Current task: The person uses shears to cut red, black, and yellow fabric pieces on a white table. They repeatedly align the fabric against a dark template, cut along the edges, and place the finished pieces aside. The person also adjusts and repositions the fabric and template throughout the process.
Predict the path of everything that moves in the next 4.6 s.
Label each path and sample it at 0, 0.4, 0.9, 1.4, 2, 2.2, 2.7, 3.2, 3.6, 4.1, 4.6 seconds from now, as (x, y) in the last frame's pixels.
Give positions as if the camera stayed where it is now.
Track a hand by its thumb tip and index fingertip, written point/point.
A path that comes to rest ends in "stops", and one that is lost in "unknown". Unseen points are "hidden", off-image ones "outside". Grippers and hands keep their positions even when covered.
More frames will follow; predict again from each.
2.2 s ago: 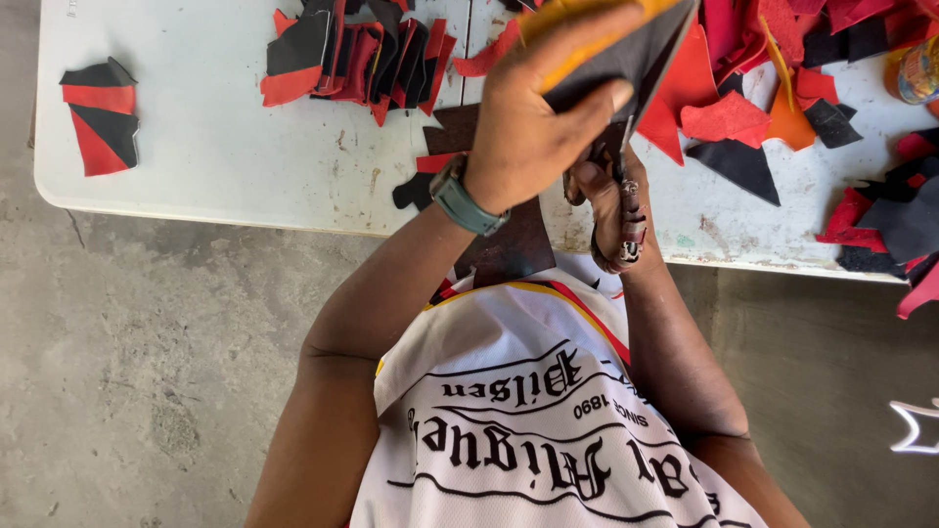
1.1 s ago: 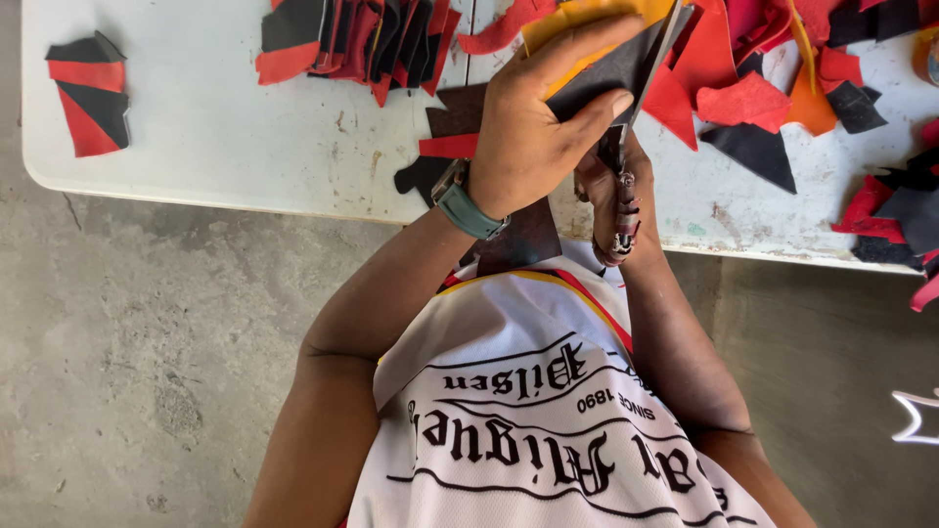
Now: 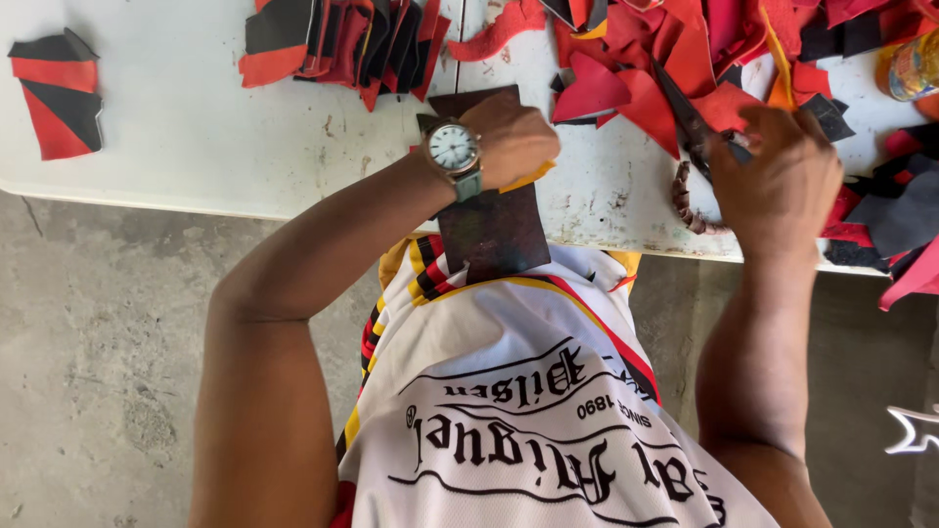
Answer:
yellow and black fabric piece: (525, 173) (530, 153) (530, 153) (530, 153) (530, 153) (530, 153) (530, 153) (546, 171) stops
black fabric piece with red strip: (440, 172) (451, 177) (449, 176) (451, 179) (454, 179) (452, 180) (454, 178) (471, 185) stops
crimson fabric scrap: (590, 91) (590, 91) (594, 92) (571, 85) (514, 69) stops
pointed red fabric scrap: (648, 106) (648, 106) (648, 106) (652, 67) (627, 76) stops
left hand: (529, 157)/(532, 151) (451, 166)/(445, 113) (444, 198)/(427, 142) (443, 195)/(428, 151) (447, 203)/(429, 154) (450, 225)/(434, 151) (458, 218)/(438, 136) (478, 241)/(450, 133) (476, 242)/(467, 162) (479, 246)/(468, 174) (232, 140)/(295, 90)
right hand: (705, 150)/(733, 122) (607, 20)/(618, 17) (631, 157)/(619, 129) (593, 95)/(593, 64) (584, 170)/(570, 128) (604, 251)/(600, 202) (672, 320)/(660, 284) (568, 204)/(545, 125) (563, 212)/(529, 146) (557, 215)/(523, 144) (634, 173)/(632, 120)

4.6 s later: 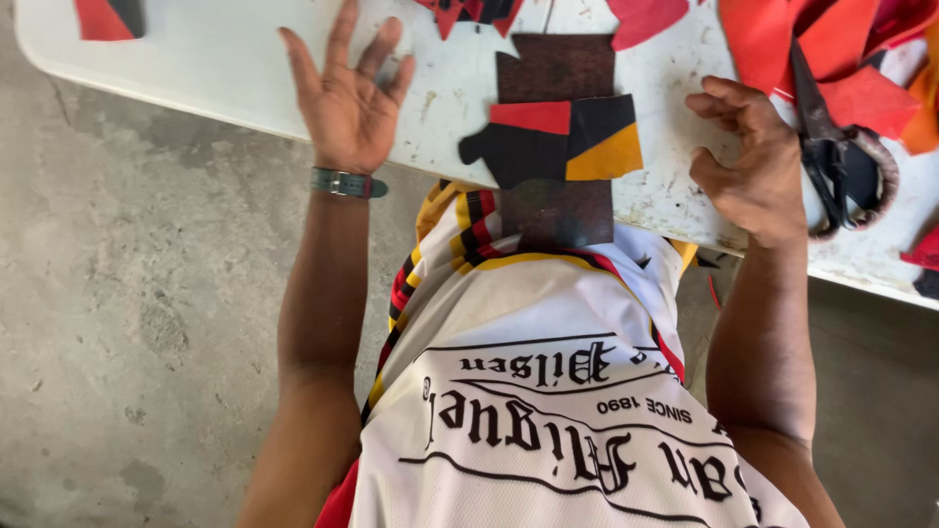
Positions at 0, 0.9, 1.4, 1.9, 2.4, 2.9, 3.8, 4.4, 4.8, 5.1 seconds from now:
yellow and black fabric piece: (603, 138) (603, 138) (581, 136) (619, 32) outside outside hidden hidden hidden hidden
black fabric piece with red strip: (524, 142) (524, 142) (539, 124) (544, 68) (559, 10) (549, 16) outside outside outside outside
dark brown template: (556, 144) (556, 144) (556, 144) (556, 144) (556, 144) (556, 144) (556, 144) (556, 144) (531, 123) (538, 119)
left hand: (278, 49)/(352, 3) (311, 46)/(382, 15) (542, 152)/(542, 72) (527, 48)/(517, 30) outside outside outside outside outside outside
right hand: (700, 156)/(714, 95) (697, 150)/(717, 90) (586, 187)/(584, 112) (641, 34)/(645, 4) (612, 17)/outside (578, 46)/outside (639, 358)/(665, 345) (620, 202)/(629, 166) (498, 223)/(498, 138) (513, 220)/(510, 125)

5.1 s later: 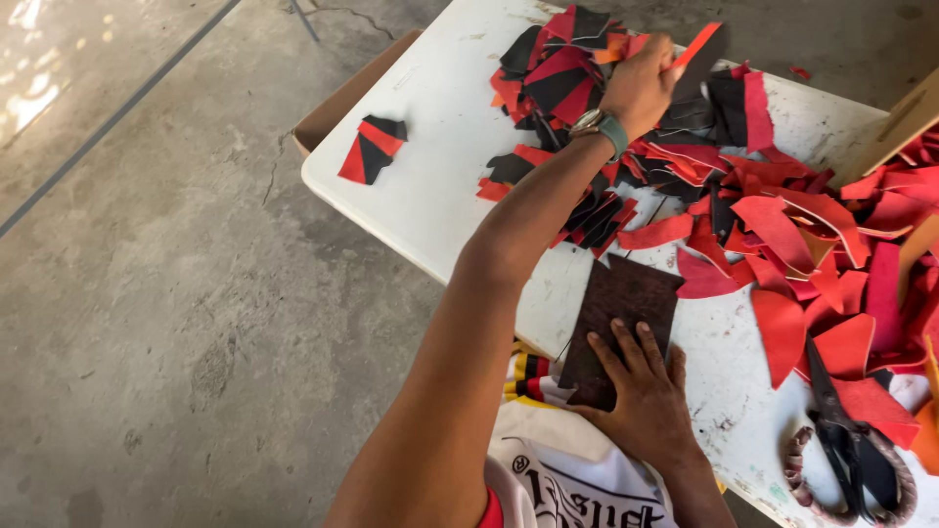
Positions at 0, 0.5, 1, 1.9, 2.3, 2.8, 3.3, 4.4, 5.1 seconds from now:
dark brown template: (622, 334) (627, 331) (627, 321) (635, 329) (635, 347) stops
black fabric piece with notched red triangle: (695, 62) (610, 287) (600, 282) (651, 302) (634, 327) (617, 336) (617, 337) (620, 344) (620, 331)
left hand: (701, 52)/(682, 37) (612, 265)/(606, 263) (596, 264)/(588, 268) (662, 277)/(665, 257) (592, 297)/(582, 276) (585, 314)/(582, 302) (581, 310)/(581, 285) (606, 330)/(595, 309) (602, 320)/(590, 302)
right hand: (572, 408)/(594, 330) (585, 397)/(612, 334) (586, 390)/(612, 327) (621, 390)/(662, 344) (658, 387)/(667, 386) (626, 409)/(638, 397) (692, 426)/(707, 431) (720, 419)/(737, 438) (777, 431)/(755, 447)

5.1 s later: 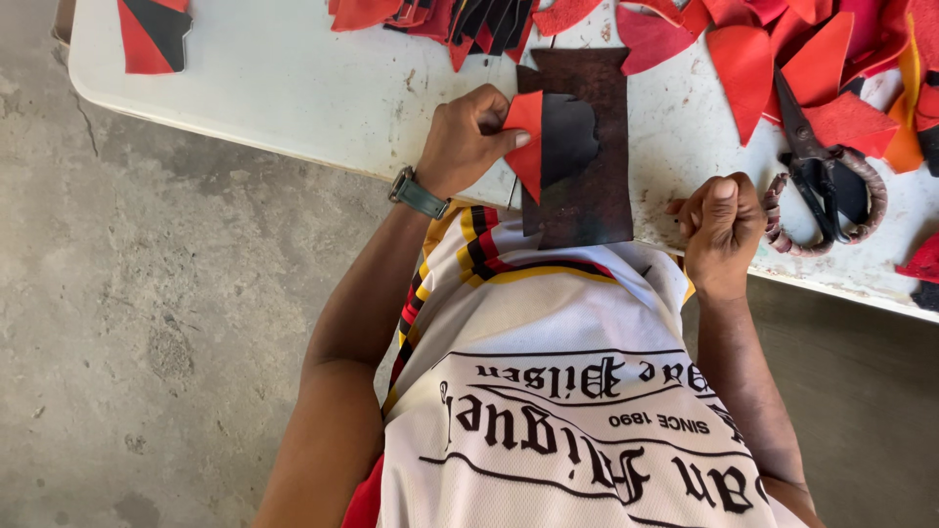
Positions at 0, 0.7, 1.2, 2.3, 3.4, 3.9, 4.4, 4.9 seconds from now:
black fabric piece with notched red triangle: (549, 141) (543, 152) (554, 148) (577, 112) (560, 133) (565, 141) (550, 143) (555, 145)
left hand: (527, 136)/(507, 121) (562, 114)/(569, 107) (514, 90)/(518, 83) (605, 68)/(621, 74) (500, 153)/(513, 124) (541, 141)/(535, 95) (534, 115)/(525, 93) (532, 105)/(532, 88)
right hand: (725, 186)/(704, 209) (705, 183)/(691, 209) (680, 193)/(695, 199) (681, 162)/(688, 154) (583, 188)/(615, 110) (613, 258)/(639, 163) (597, 249)/(616, 180) (595, 245)/(621, 174)

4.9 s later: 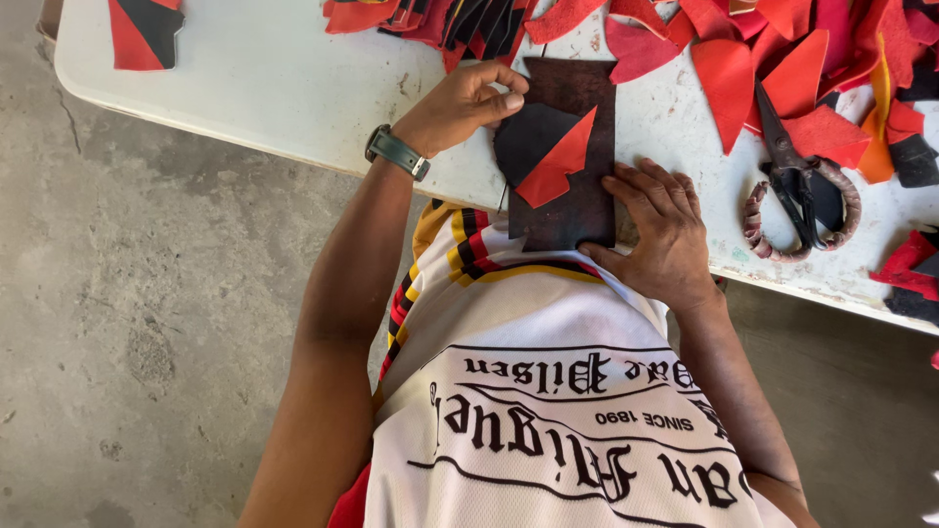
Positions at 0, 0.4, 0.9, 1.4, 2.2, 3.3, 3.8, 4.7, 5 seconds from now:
black fabric piece with notched red triangle: (544, 153) (547, 145) (549, 152) (554, 140) (562, 159) (560, 152) stops
left hand: (522, 113)/(522, 97) (514, 132)/(505, 118) (503, 151)/(495, 160) (519, 110)/(518, 99) (523, 171)/(513, 142) (518, 186)/(514, 135) (518, 187)/(512, 135) (513, 188)/(524, 155) (512, 186)/(522, 154)
right hand: (583, 251)/(608, 182) (583, 249)/(610, 181) (583, 251)/(609, 184) (583, 250)/(612, 181) (577, 205)/(617, 142) (584, 198)/(613, 139) (589, 196)/(626, 130) (688, 153)/(707, 128) (701, 149)/(705, 128)

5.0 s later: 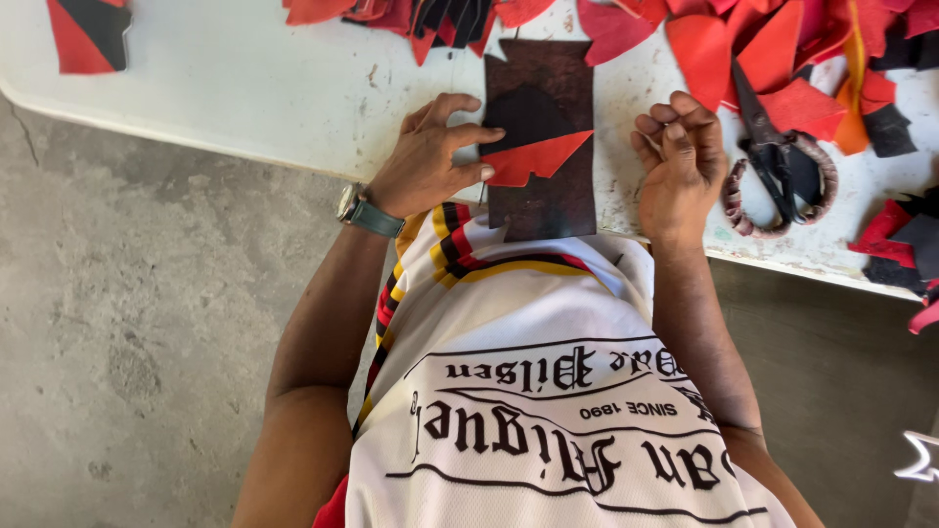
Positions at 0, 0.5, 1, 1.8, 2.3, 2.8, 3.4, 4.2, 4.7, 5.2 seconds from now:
large shears with wrapped handles: (766, 148) (766, 148) (766, 148) (766, 148) (760, 159) (749, 141) (721, 102) (603, 121) stops
black fabric piece with notched red triangle: (531, 136) (514, 135) (514, 133) (528, 135) (526, 139) (582, 124) (589, 72) outside outside outside
left hand: (488, 175)/(496, 140) (485, 174)/(493, 137) (486, 173)/(489, 113) (484, 177)/(493, 123) (512, 146)/(501, 74) (553, 86)/(555, 31) (577, 95)/(591, 38) (573, 12)/outside (590, 25)/outside (593, 35)/outside
right hand: (676, 126)/(680, 105) (595, 69)/(569, 29) (569, 70)/(550, 29) (808, 186)/(815, 162) (756, 198)/(787, 162) (655, 173)/(692, 162) (638, 128)/(654, 146) (564, 133)/(565, 142) (560, 138)/(564, 142) (557, 140)/(563, 164)

